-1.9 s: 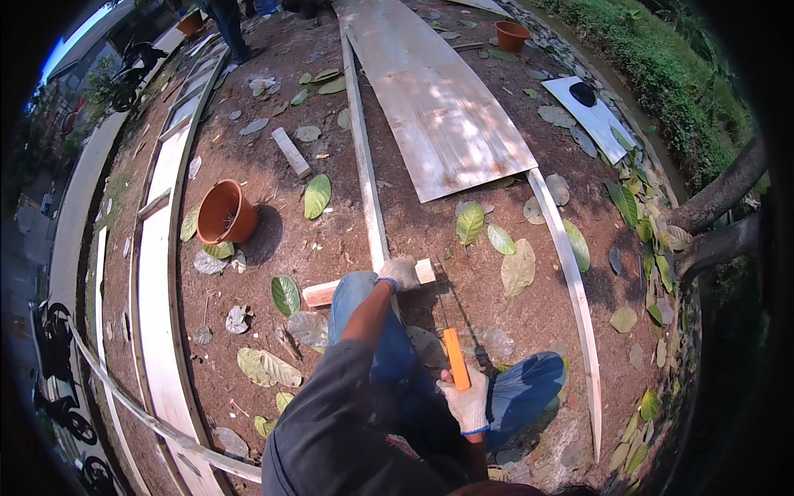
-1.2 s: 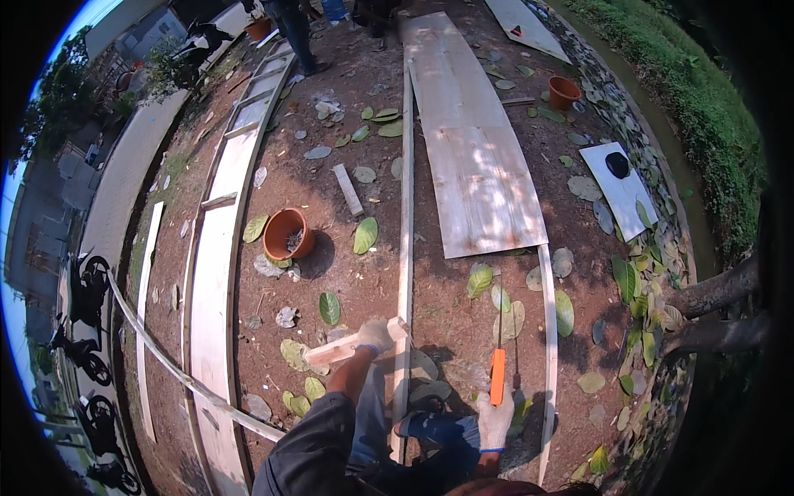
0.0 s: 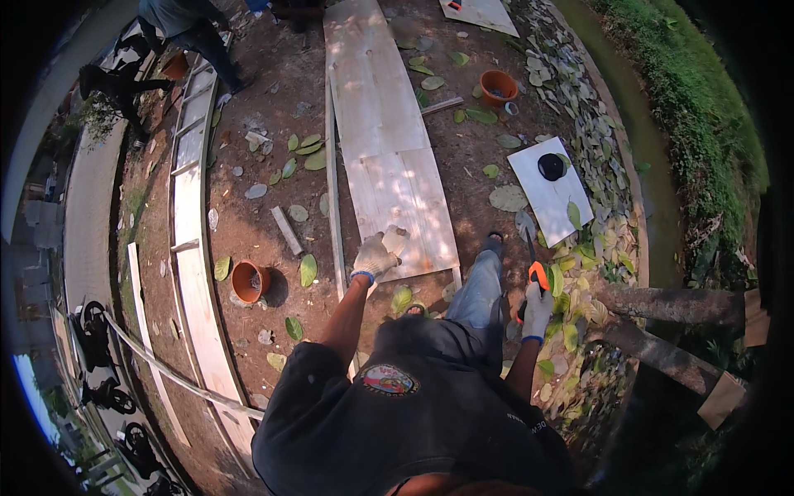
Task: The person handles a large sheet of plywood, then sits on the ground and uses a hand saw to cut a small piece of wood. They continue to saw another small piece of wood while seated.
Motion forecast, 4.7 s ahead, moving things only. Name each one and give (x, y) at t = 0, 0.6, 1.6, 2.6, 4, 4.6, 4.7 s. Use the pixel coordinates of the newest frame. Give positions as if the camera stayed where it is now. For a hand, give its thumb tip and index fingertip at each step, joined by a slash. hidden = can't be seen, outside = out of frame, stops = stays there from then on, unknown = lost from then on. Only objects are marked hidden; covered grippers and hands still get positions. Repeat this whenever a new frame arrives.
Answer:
long pale wooden block: (390, 246) (429, 209) hidden hidden (434, 16) (434, 21) (436, 24)
narrow saw with orange and black handle: (535, 263) (550, 136) outside outside stops
wide hand saw with orange handle: (454, 4) (454, 4) (454, 4) (454, 5) outside outside outside
left hand: (398, 261)/(384, 242) (439, 206)/(424, 211) (411, 35)/(401, 41) (473, 19)/(470, 26) (433, 12)/(433, 19) (437, 16)/(439, 23) (439, 19)/(442, 26)
right hand: (536, 282)/(532, 284) (545, 143)/(548, 152) outside (451, 18)/(456, 18) outside outside outside

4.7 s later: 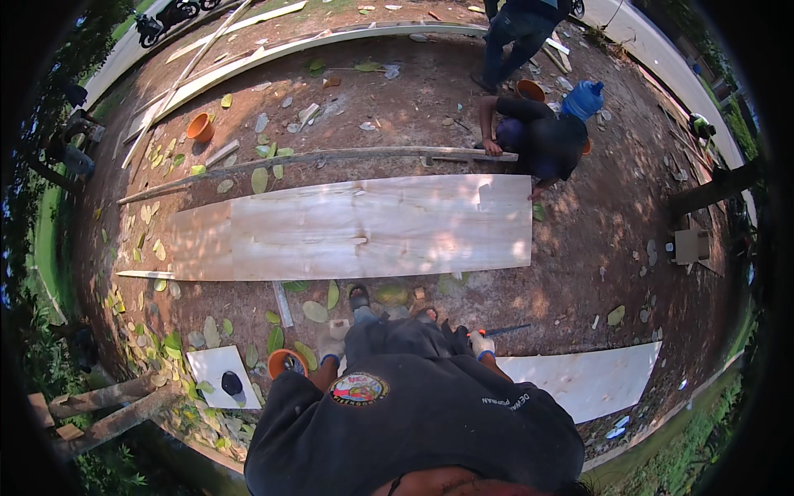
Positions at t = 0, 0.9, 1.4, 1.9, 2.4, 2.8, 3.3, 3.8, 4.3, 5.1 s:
long pale wooden block: (337, 330) (339, 319) (338, 319) (337, 322) (329, 333) (313, 318) (296, 291) (265, 174) (252, 100) (294, 65)
wide hand saw with orange handle: (476, 332) (464, 317) (462, 319) (461, 315) (465, 303) (426, 223) (356, 157) (358, 108) (357, 68) (391, 77)
left hand: (344, 338)/(336, 338) (348, 323)/(337, 323) (347, 324)/(336, 323) (347, 327)/(336, 327) (338, 338)/(332, 342) (325, 322)/(322, 324) (304, 291)/(296, 295) (277, 171)/(264, 178) (261, 103)/(256, 106) (298, 66)/(292, 71)
right hand: (471, 332)/(470, 342) (461, 311)/(463, 319) (458, 314)/(464, 324) (458, 313)/(463, 322) (457, 300)/(461, 306) (436, 231)/(438, 241) (377, 166)/(380, 177) (365, 113)/(369, 119) (365, 81)/(366, 91) (388, 71)/(387, 80)

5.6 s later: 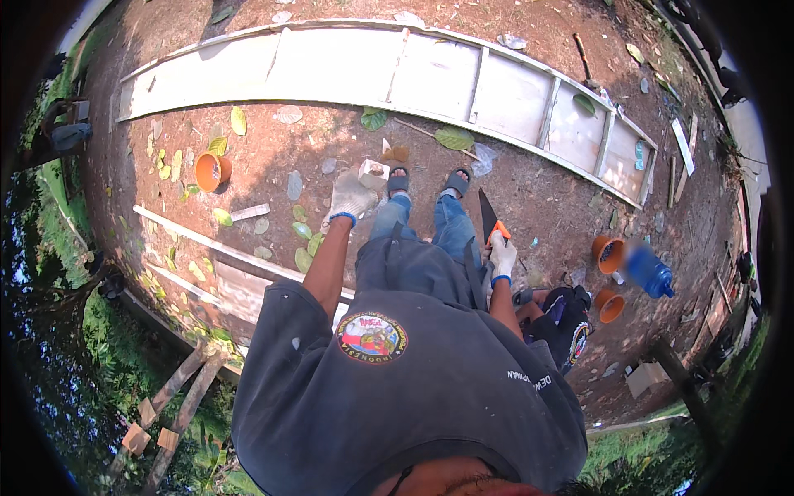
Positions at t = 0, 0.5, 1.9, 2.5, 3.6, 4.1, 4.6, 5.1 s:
long pale wooden block: (371, 176) (359, 219) (424, 174) (470, 193) (370, 210) (322, 241) (260, 217) (252, 208)
wide hand saw with orange handle: (491, 219) (515, 220) (464, 272) (463, 281) (453, 256) (434, 245) (364, 176) (323, 155)
left hand: (371, 188)/(360, 183) (360, 234)/(353, 230) (416, 190)/(424, 172) (464, 195)/(471, 186) (393, 226)/(396, 213) (336, 238)/(328, 226) (264, 224)/(258, 217) (263, 206)/(248, 208)
right hand: (497, 228)/(491, 238) (508, 222)/(501, 234) (463, 275)/(454, 281) (451, 289)/(444, 291) (454, 271)/(451, 278) (441, 253)/(441, 259) (369, 204)/(371, 204) (330, 176)/(344, 169)

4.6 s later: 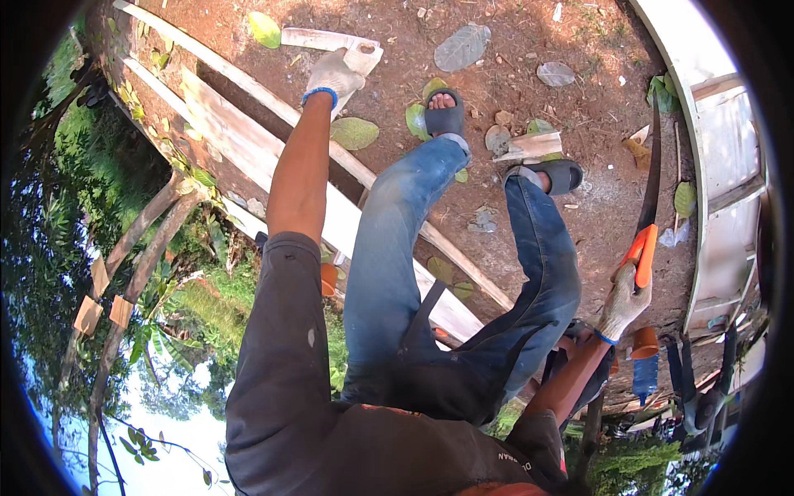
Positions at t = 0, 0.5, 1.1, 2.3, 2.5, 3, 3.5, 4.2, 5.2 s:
long pale wooden block: (355, 62) (333, 31) (336, 48) (393, 24) (395, 26) (389, 19) (459, 33) (449, 29) (441, 29)
wide hand saw with orange handle: (649, 211) (596, 76) (584, 97) (594, 96) (588, 95) (591, 87) (594, 102) (560, 92) (541, 97)
short pale wooden block: (323, 41) (323, 41) (317, 42) (401, 13) (402, 15) (402, 14) (482, 20) stops
left hand: (359, 81)/(347, 58) (358, 37)/(322, 27) (356, 29)/(327, 25) (413, 27)/outside (415, 26)/outside (409, 19)/outside (481, 28)/outside (488, 43)/(477, 5) (505, 36)/(485, 11)
right hand: (628, 264)/(627, 263) (611, 149)/(624, 150) (577, 153)/(584, 146) (583, 140)/(588, 140) (579, 140)/(584, 138) (576, 137)/(579, 130) (583, 143)/(586, 140) (562, 153)/(569, 155) (541, 163)/(549, 162)

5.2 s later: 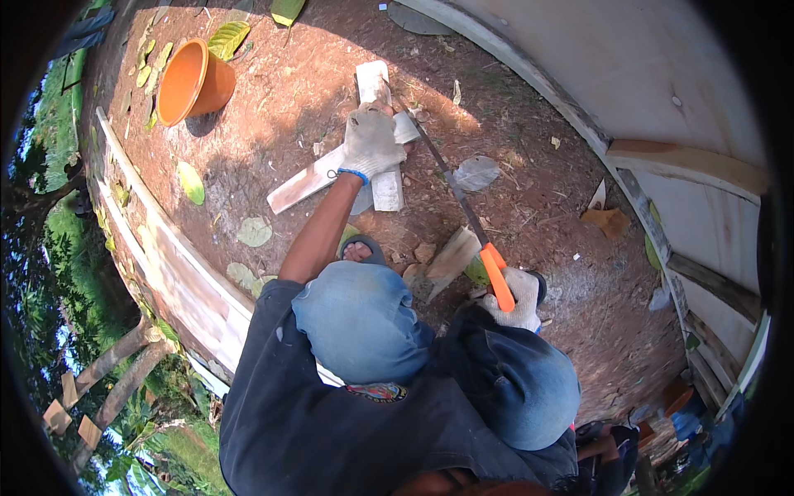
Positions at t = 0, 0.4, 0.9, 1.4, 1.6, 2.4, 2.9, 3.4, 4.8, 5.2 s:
wide hand saw with orange handle: (466, 211) (478, 227) (480, 232) (477, 271) (469, 252) (468, 224) (462, 186) (474, 225) (461, 206) (462, 201)
left hand: (412, 150)/(386, 126) (411, 146)/(387, 127) (415, 144)/(401, 127) (328, 142)/(324, 156) (330, 147)/(323, 164) (331, 152)/(323, 162) (332, 144)/(323, 154) stops
right hand: (485, 295)/(495, 289) (493, 319)/(500, 306) (473, 358)/(490, 344) (459, 359)/(471, 348) (460, 361)/(472, 350) (463, 313)/(478, 315) (473, 264)/(482, 266) (473, 310)/(485, 311) (462, 286)/(482, 290) (468, 292)/(480, 285)

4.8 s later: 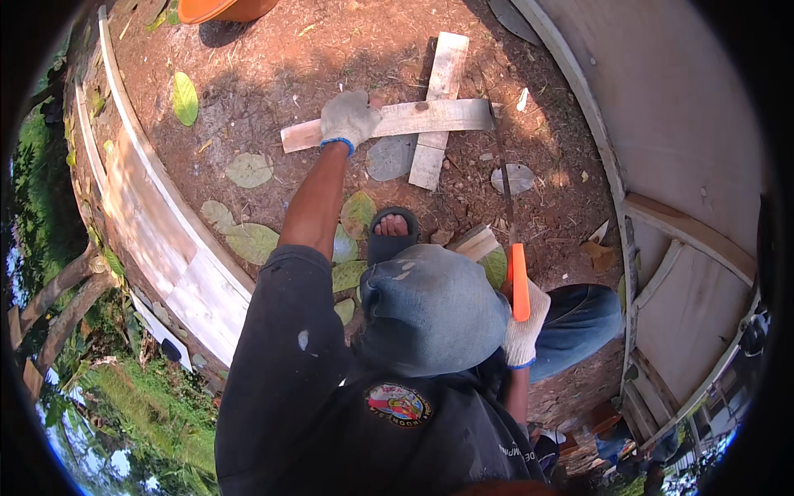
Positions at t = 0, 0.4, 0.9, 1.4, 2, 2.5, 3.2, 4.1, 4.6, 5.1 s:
wide hand saw with orange handle: (510, 213) (509, 208) (509, 176) (509, 244) (508, 170) (503, 191) (501, 162) (516, 265) (506, 150) (518, 207)
left hand: (378, 99)/(361, 105) (375, 97)/(358, 102) (377, 88)/(359, 93) (368, 101)/(350, 106) (372, 93)/(353, 97) (364, 90)/(347, 94) (367, 86)/(350, 90) (359, 94)/(342, 95) (368, 87)/(349, 89) (355, 92)/(338, 95)
right hand: (493, 288)/(506, 295) (493, 293)/(504, 290) (498, 246)/(507, 253) (486, 332)/(499, 329) (494, 237)/(508, 245) (480, 258)/(497, 252) (487, 230)/(499, 230) (498, 321)/(509, 314) (490, 217)/(499, 214) (503, 285)/(515, 281)

